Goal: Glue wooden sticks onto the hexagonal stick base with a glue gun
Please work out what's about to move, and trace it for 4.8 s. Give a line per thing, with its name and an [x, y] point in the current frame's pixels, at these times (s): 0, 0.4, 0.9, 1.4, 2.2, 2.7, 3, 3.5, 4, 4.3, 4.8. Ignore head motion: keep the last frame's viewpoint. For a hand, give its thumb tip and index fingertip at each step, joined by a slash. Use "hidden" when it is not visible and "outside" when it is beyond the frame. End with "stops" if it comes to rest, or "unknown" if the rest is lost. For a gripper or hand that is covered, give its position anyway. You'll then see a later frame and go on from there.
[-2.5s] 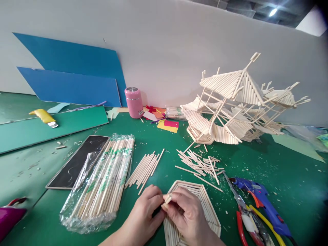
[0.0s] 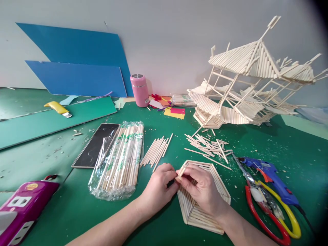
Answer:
left hand: [177, 180]/[177, 189] [178, 180]/[177, 189] [177, 179]/[176, 189] [177, 179]/[178, 187] [179, 179]/[178, 188] [180, 178]/[178, 188] [180, 178]/[179, 187] [180, 178]/[179, 187] [181, 182]/[181, 182] [181, 182]/[182, 184] [178, 180]/[178, 187]
right hand: [180, 177]/[177, 177] [180, 177]/[177, 177] [179, 177]/[177, 178] [179, 177]/[176, 179] [181, 177]/[177, 177] [180, 177]/[177, 177] [180, 178]/[177, 177] [180, 177]/[177, 178] [195, 169]/[186, 162] [196, 168]/[187, 163] [178, 177]/[175, 175]

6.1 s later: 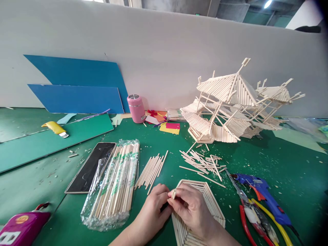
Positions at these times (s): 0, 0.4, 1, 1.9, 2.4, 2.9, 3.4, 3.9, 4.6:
short post of paired wooden sticks: [173, 195] [173, 195] [173, 195] [173, 196] [173, 197] [175, 203] [177, 200] [161, 184] [161, 184]
left hand: [172, 201]/[170, 210] [172, 201]/[170, 210] [172, 201]/[171, 211] [173, 202]/[173, 211] [175, 202]/[176, 209] [174, 211]/[175, 204] [174, 206]/[175, 205] [162, 172]/[159, 176] [160, 168]/[160, 169]
right hand: [172, 198]/[168, 200] [172, 198]/[169, 201] [171, 198]/[168, 202] [172, 199]/[170, 201] [173, 201]/[170, 203] [206, 188]/[199, 178] [215, 214]/[212, 196] [214, 210]/[211, 194] [215, 206]/[211, 190]

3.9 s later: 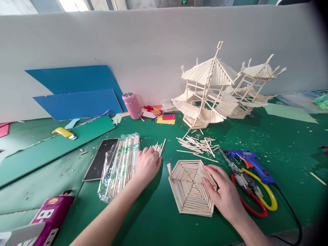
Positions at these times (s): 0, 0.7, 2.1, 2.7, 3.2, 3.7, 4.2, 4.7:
hexagonal stick base: [193, 187] [193, 185] [178, 169] stops
thin wooden stick: hidden hidden hidden [191, 189] [184, 185] [187, 183] [197, 170] [183, 179]
thin wooden stick: hidden hidden hidden [179, 183] [179, 186] [185, 174] [177, 169] [177, 167]
right hand: [206, 179]/[203, 167] [206, 176]/[202, 165] [188, 172]/[183, 160] [188, 176]/[196, 191] [183, 181]/[185, 189] [187, 175]/[188, 182] [194, 161]/[198, 172] [182, 168]/[185, 172]

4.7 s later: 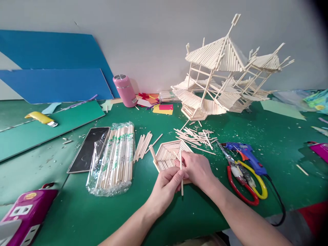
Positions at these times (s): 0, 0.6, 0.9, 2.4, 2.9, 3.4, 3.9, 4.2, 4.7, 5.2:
blue hot glue gun: [247, 154] [246, 153] [244, 152] [219, 160] [220, 159] [221, 162] [220, 166] [220, 167] [220, 169] [220, 171]
left hand: [187, 171]/[191, 181] [188, 173]/[193, 184] [188, 172]/[192, 172] [181, 166]/[188, 171] [182, 166]/[188, 171] [182, 166]/[187, 171] [180, 165]/[187, 169] [180, 165]/[186, 168] [180, 164]/[185, 176] [179, 164]/[184, 172]
right hand: [180, 160]/[182, 164] [248, 161]/[252, 154] [249, 163]/[252, 155] [220, 174]/[215, 167] [222, 175]/[218, 171] [223, 178]/[217, 170] [223, 184]/[217, 176] [225, 188]/[218, 177] stops

